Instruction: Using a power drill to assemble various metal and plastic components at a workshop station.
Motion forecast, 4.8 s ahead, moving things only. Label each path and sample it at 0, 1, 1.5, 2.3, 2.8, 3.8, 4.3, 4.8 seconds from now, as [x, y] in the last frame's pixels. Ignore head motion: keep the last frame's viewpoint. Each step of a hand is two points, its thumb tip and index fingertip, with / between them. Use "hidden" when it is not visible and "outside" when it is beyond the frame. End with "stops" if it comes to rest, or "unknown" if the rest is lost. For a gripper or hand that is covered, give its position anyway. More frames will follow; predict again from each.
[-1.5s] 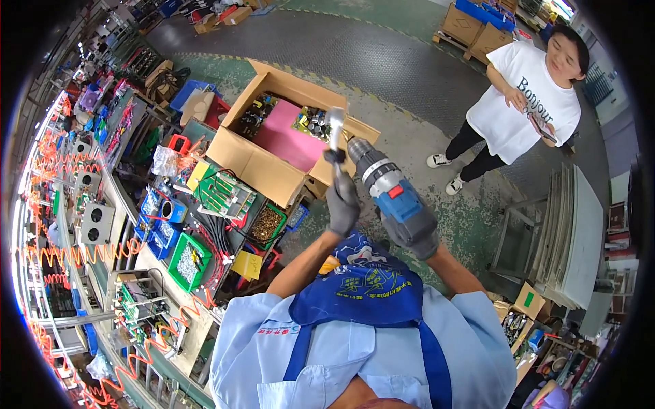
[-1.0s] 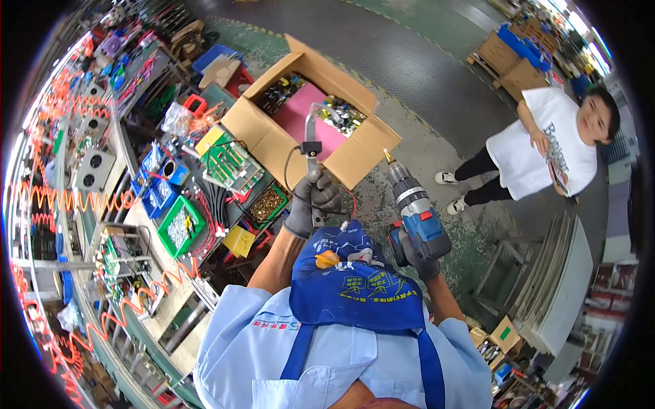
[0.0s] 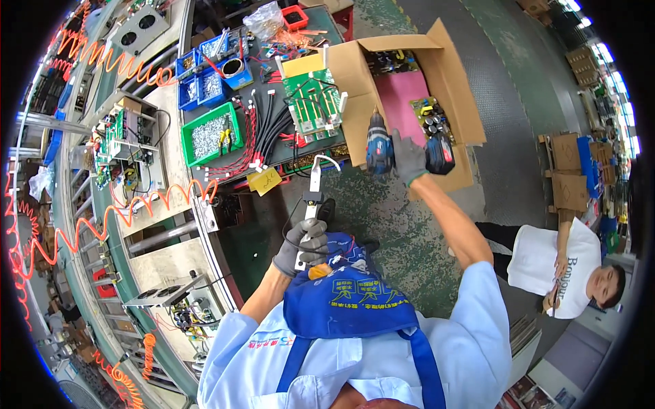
blue cordless power drill: [394, 151] [370, 119] stops
bent metal strip with black sensor and wire: [313, 197] [304, 191] [312, 209] [283, 221] [215, 230] [250, 198] [307, 208] [317, 205]
yellow and black pliers: [225, 137] [225, 137] [225, 137] [225, 137] [227, 130] [304, 212] [359, 227] [370, 230]
left hand: [313, 221]/[306, 236] [306, 213]/[302, 230] [323, 232]/[323, 250] [293, 239]/[306, 240] [218, 241]/[231, 239] [246, 211]/[253, 215] [300, 220]/[299, 224] [309, 215]/[306, 218]
right hand: [401, 150]/[397, 130] [374, 120]/[373, 102] [380, 138]/[384, 107] [286, 182]/[280, 180] [225, 144]/[239, 124] [309, 227]/[308, 215] [363, 242]/[360, 227] [378, 249]/[369, 221]

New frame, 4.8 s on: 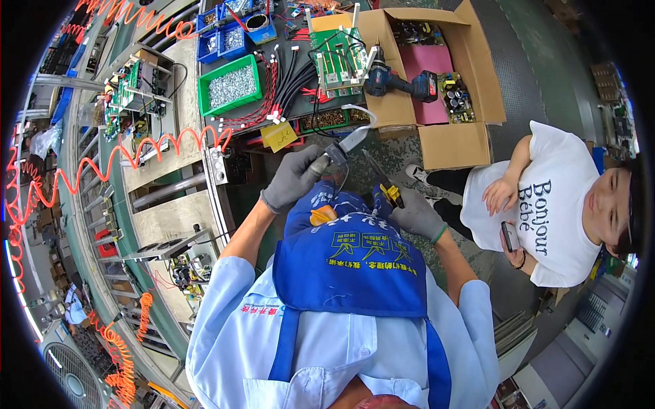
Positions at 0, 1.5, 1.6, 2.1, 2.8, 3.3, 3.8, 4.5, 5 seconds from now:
bent metal strip with black sensor and wire: [337, 153] [347, 164] [345, 165] [342, 169] [333, 189] [335, 197] [341, 181] [326, 176] [315, 179]
yellow and black pliers: [388, 188] [370, 187] [370, 187] [378, 184] [380, 207] [371, 209] [380, 198] [391, 191] [378, 201]
left hand: [328, 162]/[324, 166] [338, 173]/[332, 181] [338, 174]/[331, 183] [336, 174]/[335, 191] [334, 199]/[327, 190] [338, 199]/[320, 206] [344, 185]/[329, 183] [321, 172]/[314, 188] [307, 158]/[300, 199]
right hand: [394, 209]/[386, 180] [365, 195]/[372, 190] [365, 194]/[373, 190] [372, 195]/[377, 196] [379, 217]/[385, 208] [378, 219]/[381, 213] [386, 207]/[391, 202] [389, 207]/[387, 202] [379, 220]/[370, 214]

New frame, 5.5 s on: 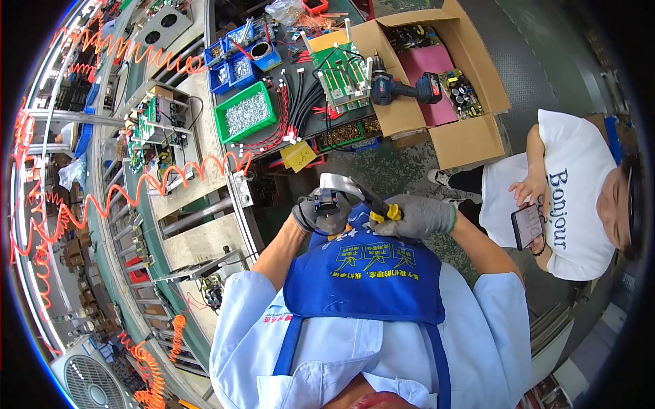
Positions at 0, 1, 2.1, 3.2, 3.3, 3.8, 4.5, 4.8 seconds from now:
bent metal strip with black sensor and wire: [327, 198] [329, 238] [345, 201] [304, 282] [313, 248] [324, 191] [317, 280] [323, 198]
yellow and black pliers: [382, 209] [407, 252] [400, 229] [404, 296] [399, 274] [394, 218] [415, 297] [406, 230]
left hand: [321, 177]/[346, 190] [334, 254]/[338, 245] [349, 219]/[352, 227] [309, 276]/[306, 274] [317, 249]/[311, 249] [330, 195]/[334, 213] [314, 285]/[316, 283] [328, 216]/[326, 227]
right hand: [378, 236]/[374, 229] [399, 286]/[402, 278] [393, 258]/[385, 256] [392, 313]/[392, 300] [387, 291]/[388, 282] [395, 244]/[377, 244] [403, 313]/[405, 301] [403, 259]/[394, 261]

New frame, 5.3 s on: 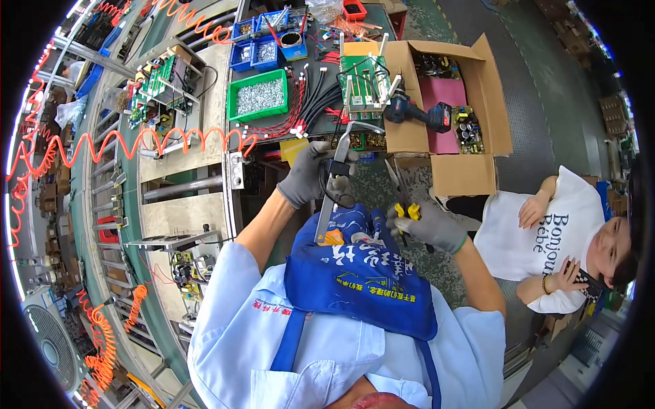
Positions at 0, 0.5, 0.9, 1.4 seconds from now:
bent metal strip with black sensor and wire: [339, 167] [343, 188] [337, 172] [345, 169]
yellow and black pliers: [405, 207] [388, 200] [386, 200] [382, 204]
left hand: [327, 141]/[354, 158] [337, 168]/[359, 178] [330, 156]/[344, 152] [329, 160]/[348, 159]
right hand: [396, 225]/[392, 221] [384, 212]/[387, 199] [375, 211]/[375, 205] [368, 218]/[369, 217]

